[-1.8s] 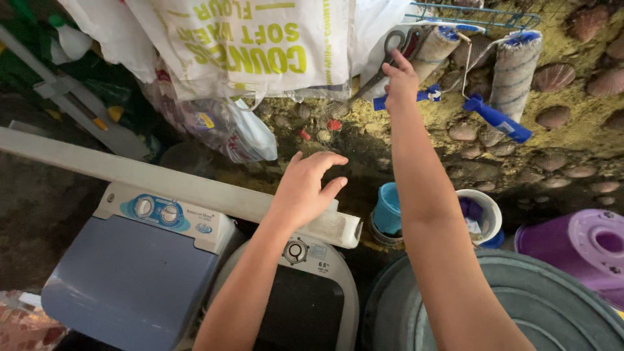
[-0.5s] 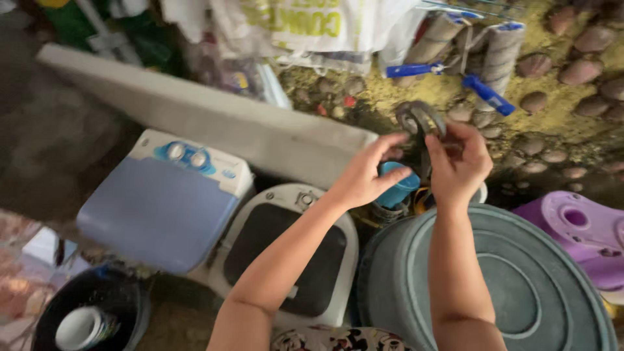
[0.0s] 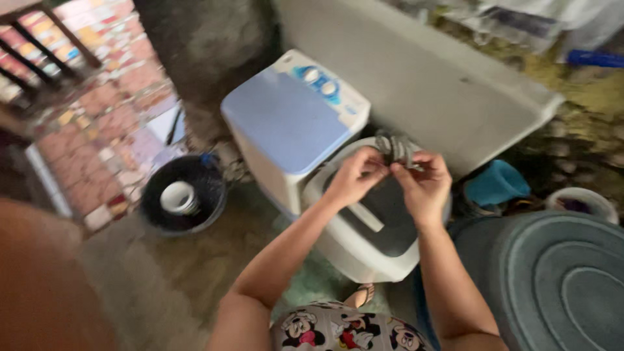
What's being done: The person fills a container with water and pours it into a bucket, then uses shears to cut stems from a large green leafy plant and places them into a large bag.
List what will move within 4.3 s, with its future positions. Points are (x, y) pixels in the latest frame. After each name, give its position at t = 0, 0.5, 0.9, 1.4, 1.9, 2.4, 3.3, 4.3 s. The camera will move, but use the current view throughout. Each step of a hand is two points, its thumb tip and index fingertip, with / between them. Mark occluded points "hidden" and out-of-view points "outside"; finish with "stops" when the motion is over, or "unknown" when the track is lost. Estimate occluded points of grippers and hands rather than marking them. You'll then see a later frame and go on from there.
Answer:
dark-handled metal shears: (394, 153) (333, 202) (437, 275) outside outside outside outside outside
left hand: (386, 170)/(382, 162) (328, 207)/(325, 198) (423, 273)/(424, 261) outside outside outside outside outside
right hand: (400, 166)/(413, 159) (337, 219)/(344, 210) (460, 275)/(443, 277) outside outside outside outside outside

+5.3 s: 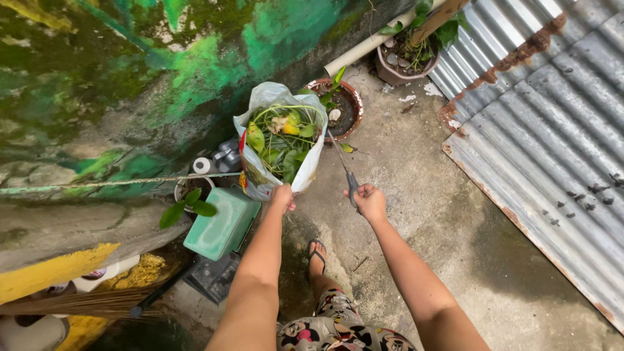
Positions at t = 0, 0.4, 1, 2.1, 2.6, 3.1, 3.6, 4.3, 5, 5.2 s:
dark-handled metal shears: (347, 174) (391, 149) (451, 190) (220, 317) outside outside outside outside outside outside
white plastic sack of plant cuttings: (281, 141) (324, 153) (368, 193) (260, 266) outside outside outside outside outside outside
left hand: (288, 183)/(293, 193) (309, 195)/(310, 211) (329, 279)/(326, 291) outside outside outside outside outside outside outside
right hand: (345, 191)/(357, 196) (384, 168)/(397, 167) (443, 200)/(469, 197) (248, 323)/(244, 319) outside outside outside outside outside outside

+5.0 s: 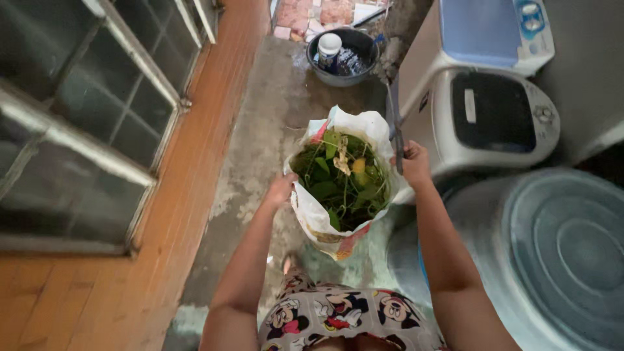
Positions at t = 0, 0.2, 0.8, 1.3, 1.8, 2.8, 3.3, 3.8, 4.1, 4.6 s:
dark-handled metal shears: (397, 132) (403, 95) (413, 14) outside outside outside outside outside outside outside
white plastic sack of plant cuttings: (341, 180) (343, 141) (356, 49) outside outside outside outside outside outside outside
left hand: (294, 176)/(295, 186) (296, 139)/(296, 148) (321, 31)/(319, 42) outside outside outside outside outside outside outside
right hand: (392, 159)/(403, 154) (394, 122)/(400, 118) (401, 36)/(407, 32) outside outside outside outside outside outside outside

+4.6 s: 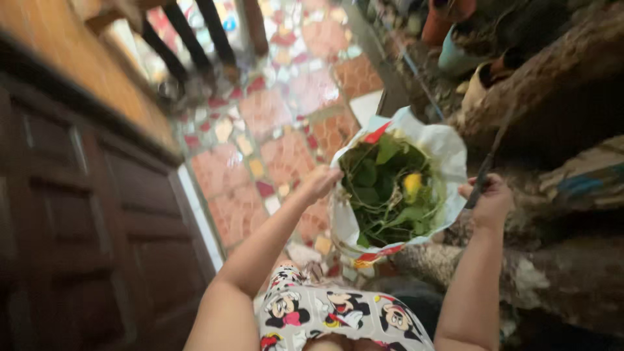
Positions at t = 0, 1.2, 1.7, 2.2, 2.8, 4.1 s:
dark-handled metal shears: (489, 161) outside outside outside outside outside
white plastic sack of plant cuttings: (395, 187) outside outside outside outside outside
left hand: (340, 167)/(337, 173) outside outside outside outside outside
right hand: (462, 182)/(473, 175) outside outside outside outside outside

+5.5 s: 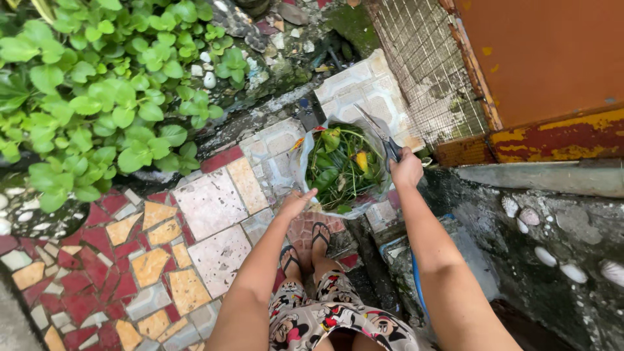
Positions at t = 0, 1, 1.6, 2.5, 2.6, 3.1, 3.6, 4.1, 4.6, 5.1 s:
dark-handled metal shears: (383, 139) (255, 162) (225, 158) (224, 109) (222, 105) (215, 104) (216, 91) (205, 88) (206, 80) (204, 79)
white plastic sack of plant cuttings: (346, 166) (201, 146) stops
bunch of green leafy stems: hidden hidden (142, 90) (142, 90) (142, 90) (142, 90) (142, 90) (137, 84) (133, 73) (136, 71)
left hand: (313, 189)/(301, 196) (192, 216)/(196, 214) (173, 184)/(175, 182) (188, 113)/(184, 112) (188, 106)/(182, 103) (203, 95)/(194, 90) (197, 90)/(196, 87) (191, 88)/(182, 86) (189, 90)/(189, 85) (190, 87)/(187, 84)
right hand: (390, 161)/(400, 154) (266, 184)/(280, 178) (228, 176)/(244, 180) (226, 125)/(238, 130) (223, 120)/(234, 125) (220, 116)/(231, 116) (220, 100)/(232, 108) (203, 92)/(217, 104) (202, 88)/(210, 92) (209, 94)/(213, 96)

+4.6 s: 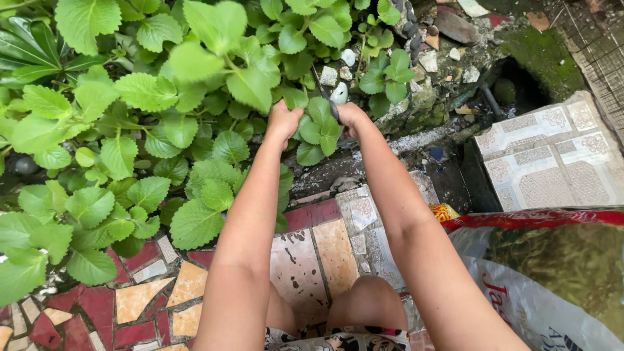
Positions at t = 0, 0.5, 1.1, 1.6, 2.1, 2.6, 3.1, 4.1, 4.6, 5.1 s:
dark-handled metal shears: (328, 99) (324, 99) (323, 93) (319, 90) (321, 93) (379, 96) (454, 110) (343, 115) (294, 151) (278, 139)
bunch of green leafy stems: (239, 57) (240, 59) (276, 61) (236, 52) (250, 73) (264, 99) outside outside hidden hidden
left hand: (301, 110)/(301, 103) (302, 106)/(296, 102) (306, 111)/(295, 101) (298, 107)/(291, 99) (302, 117)/(293, 104) (335, 127)/(330, 114) outside (425, 141)/(426, 124) (246, 162)/(238, 138) (229, 143)/(220, 133)
right hand: (321, 110)/(327, 119) (325, 122)/(330, 125) (313, 100)/(317, 114) (313, 104)/(326, 117) (307, 104)/(320, 112) (362, 126)/(353, 134) (424, 160)/(414, 160) (364, 167)/(370, 171) (303, 175)/(322, 176) (278, 155)/(294, 164)

